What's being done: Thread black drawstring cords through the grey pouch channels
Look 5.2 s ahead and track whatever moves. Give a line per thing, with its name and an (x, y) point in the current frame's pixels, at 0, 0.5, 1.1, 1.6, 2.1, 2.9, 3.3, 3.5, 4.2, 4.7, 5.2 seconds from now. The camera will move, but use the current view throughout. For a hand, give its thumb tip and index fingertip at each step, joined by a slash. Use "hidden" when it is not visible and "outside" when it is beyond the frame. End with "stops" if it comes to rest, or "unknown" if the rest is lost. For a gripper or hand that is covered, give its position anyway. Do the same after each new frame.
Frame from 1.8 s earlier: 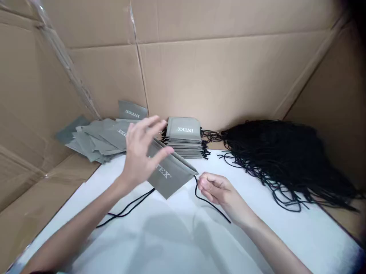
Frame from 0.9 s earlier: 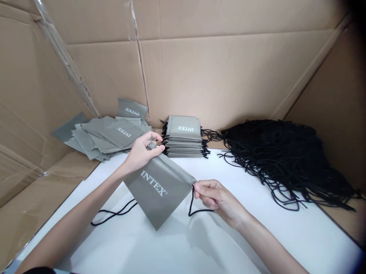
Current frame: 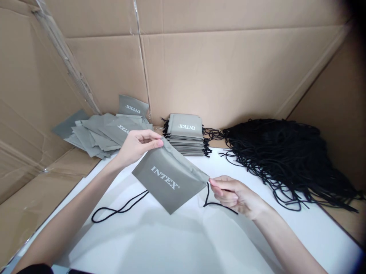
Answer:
grey INTEX pouch: (168, 178) (176, 184) (173, 183) (173, 197) (183, 196) (191, 186) (192, 187) (192, 187) (191, 191) (204, 210) (209, 197)
black drawstring cord: (209, 203) (220, 199) (235, 208) (220, 205) (227, 200) (234, 196) (234, 196) (164, 146) (163, 160) (161, 172) hidden
thin metal threading needle: hidden (217, 172) (221, 184) (224, 198) (166, 142) (171, 148) (171, 149) (171, 149) (170, 149) (171, 159) (179, 147)
left hand: (165, 142)/(161, 143) (169, 145)/(164, 152) (169, 142)/(165, 145) (167, 139)/(163, 145) (165, 137)/(163, 143) (166, 146)/(168, 147) (164, 149)/(160, 137) (155, 142)/(157, 137) (171, 155)/(171, 148) (172, 156)/(170, 158) (152, 136)/(150, 136)
right hand: (210, 181)/(222, 194) (216, 163)/(208, 170) (206, 187)/(207, 181) (241, 217)/(212, 196) (222, 182)/(223, 183) (217, 173)/(222, 179) (218, 171)/(223, 178) (217, 172)/(222, 178) (218, 169)/(221, 176) (219, 172)/(225, 183) (231, 168)/(236, 180)

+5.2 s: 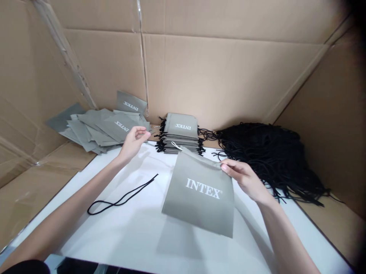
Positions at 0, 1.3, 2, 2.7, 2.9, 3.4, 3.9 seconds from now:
grey INTEX pouch: (201, 192) (214, 240) (217, 253) (216, 247) (213, 245) (204, 254) (185, 246)
black drawstring cord: hidden (177, 192) (171, 211) (173, 201) (172, 203) (260, 263) (246, 253)
black drawstring cord: (118, 202) (157, 199) (159, 204) (164, 224) (163, 222) (157, 225) (146, 209)
thin metal threading needle: (176, 145) (183, 189) (176, 203) (180, 198) (178, 197) (210, 216) (245, 237)
left hand: (151, 134)/(149, 133) (176, 185)/(169, 179) (157, 161)/(157, 164) (175, 192)/(179, 192) (176, 193)/(180, 189) (176, 196)/(179, 192) (166, 186)/(165, 169)
right hand: (222, 166)/(226, 176) (264, 241)/(254, 238) (265, 250)/(257, 247) (261, 243)/(254, 241) (258, 240)/(252, 240) (239, 232)/(232, 225) (246, 230)/(240, 232)

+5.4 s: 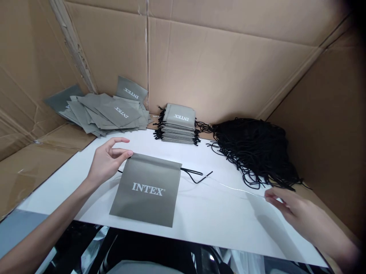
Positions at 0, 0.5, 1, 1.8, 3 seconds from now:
grey INTEX pouch: (148, 190) (147, 192) (162, 200) (155, 203) (167, 201)
black drawstring cord: (189, 172) (119, 174) (133, 179) (137, 171) (138, 166)
thin metal threading needle: (240, 190) (241, 175) (241, 162) (169, 148) (169, 148)
left hand: (136, 151)/(130, 144) (136, 155)/(130, 146) (147, 164)/(149, 156) (150, 163)/(150, 148) (135, 168)/(135, 155)

